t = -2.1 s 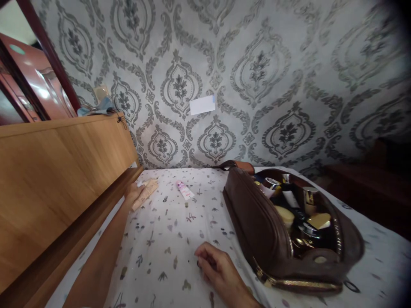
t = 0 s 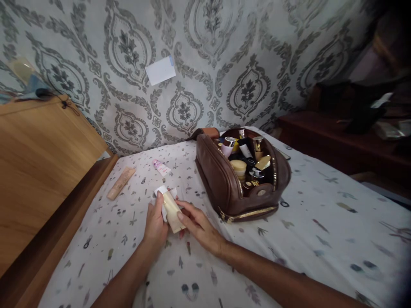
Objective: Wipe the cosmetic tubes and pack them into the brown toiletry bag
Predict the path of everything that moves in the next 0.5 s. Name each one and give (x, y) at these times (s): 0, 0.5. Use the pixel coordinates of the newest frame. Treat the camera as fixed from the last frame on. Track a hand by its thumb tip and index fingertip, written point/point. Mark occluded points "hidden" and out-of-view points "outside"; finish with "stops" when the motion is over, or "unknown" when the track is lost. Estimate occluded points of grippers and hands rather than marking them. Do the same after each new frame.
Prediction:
left hand: (161, 190)/(170, 192) (166, 196)/(169, 194)
right hand: (175, 214)/(169, 204) (169, 230)/(171, 197)

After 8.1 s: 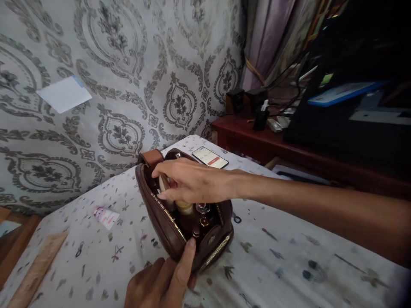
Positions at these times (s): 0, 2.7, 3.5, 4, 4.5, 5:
pink and white tube: (106, 216) (96, 226) (108, 222) (113, 236) outside outside
white wipe: hidden hidden hidden (94, 235) outside outside
left hand: (187, 276)/(192, 240) (94, 232)/(97, 219) (99, 214)/(91, 213) (106, 234)/(101, 226) (96, 301)/(106, 274) (124, 303)/(131, 287)
right hand: (159, 195)/(153, 183) outside outside outside outside/(121, 294) outside

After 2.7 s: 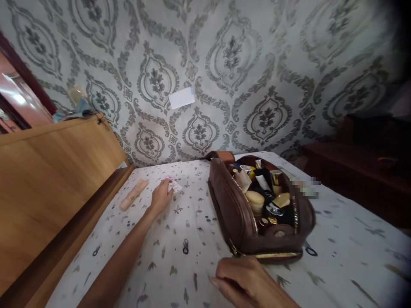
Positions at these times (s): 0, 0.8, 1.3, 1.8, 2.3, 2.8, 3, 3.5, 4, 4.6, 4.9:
pink and white tube: (175, 186) (175, 189) (180, 198) (188, 238) (192, 249) (181, 251) (185, 241) (176, 252) (178, 237) (175, 265) (177, 254)
white wipe: hidden hidden (167, 191) (168, 223) (190, 251) (167, 235) (165, 231) (164, 236) (181, 251) (175, 232) (172, 250)
left hand: (170, 189)/(172, 182) (170, 181)/(165, 178) (175, 195)/(171, 189) (178, 222)/(179, 215) (191, 235)/(193, 232) (169, 211)/(171, 209) (160, 208)/(170, 207) (163, 209)/(173, 219) (181, 224)/(184, 217) (183, 228)/(187, 240) (183, 231)/(194, 238)
right hand: (215, 272)/(230, 298) (187, 240)/(189, 250) (188, 242)/(188, 240) (191, 233)/(189, 231) (186, 242)/(187, 251) (186, 247)/(182, 249) (193, 236)/(187, 237) (183, 252)/(183, 248) (180, 254)/(179, 248) (189, 238)/(188, 232) (194, 235)/(194, 231)

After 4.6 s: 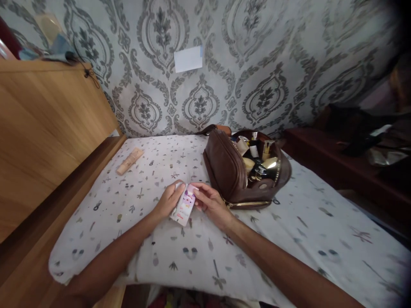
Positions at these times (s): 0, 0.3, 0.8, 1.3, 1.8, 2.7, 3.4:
pink and white tube: (184, 206) (186, 199) (187, 193) (183, 194) (186, 192) (198, 195) (206, 187)
white wipe: (178, 187) (176, 201) (173, 190) (176, 191) (171, 190) (181, 199) (183, 191)
left hand: (187, 184)/(188, 194) (188, 185)/(194, 193) (179, 179)/(185, 179) (187, 192)/(189, 193) (183, 192)/(182, 185) (191, 198)/(188, 192) (194, 190)/(189, 194)
right hand: (193, 190)/(190, 187) (198, 187)/(196, 186) (197, 188)/(198, 190) (197, 187)/(194, 183) (202, 187)/(200, 189) (207, 185)/(197, 187) (203, 185)/(198, 191)

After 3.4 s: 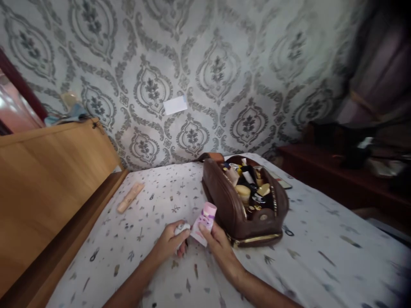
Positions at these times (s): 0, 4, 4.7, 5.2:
pink and white tube: (204, 223) (223, 167) stops
long peach tube: (130, 198) (130, 198) (153, 201) (178, 205)
white wipe: (182, 230) hidden hidden (174, 223)
left hand: (192, 228)/(189, 233) (157, 193)/(155, 193) unknown
right hand: (199, 223)/(197, 229) (228, 225)/(232, 243) (179, 240)/(176, 244) (187, 236)/(186, 228)

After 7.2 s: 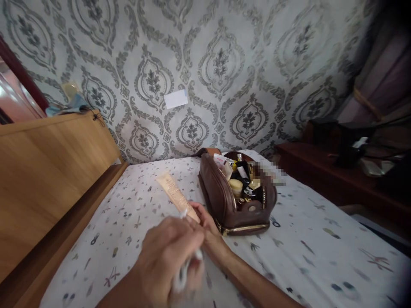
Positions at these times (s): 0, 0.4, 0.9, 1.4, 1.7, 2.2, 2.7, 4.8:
long peach tube: (177, 198) (162, 201) (183, 225) (174, 222) (174, 216) (170, 209) (167, 214) (174, 197)
white wipe: hidden (192, 227) (171, 216) (157, 209) (155, 201) (156, 207) (160, 212) (173, 220)
right hand: (188, 217)/(187, 206) (185, 227)/(182, 213) (178, 237)/(178, 222) (177, 235)/(179, 219) (181, 227)/(183, 215) (181, 220)/(187, 214) (171, 237)/(177, 229) (180, 221)/(180, 207)

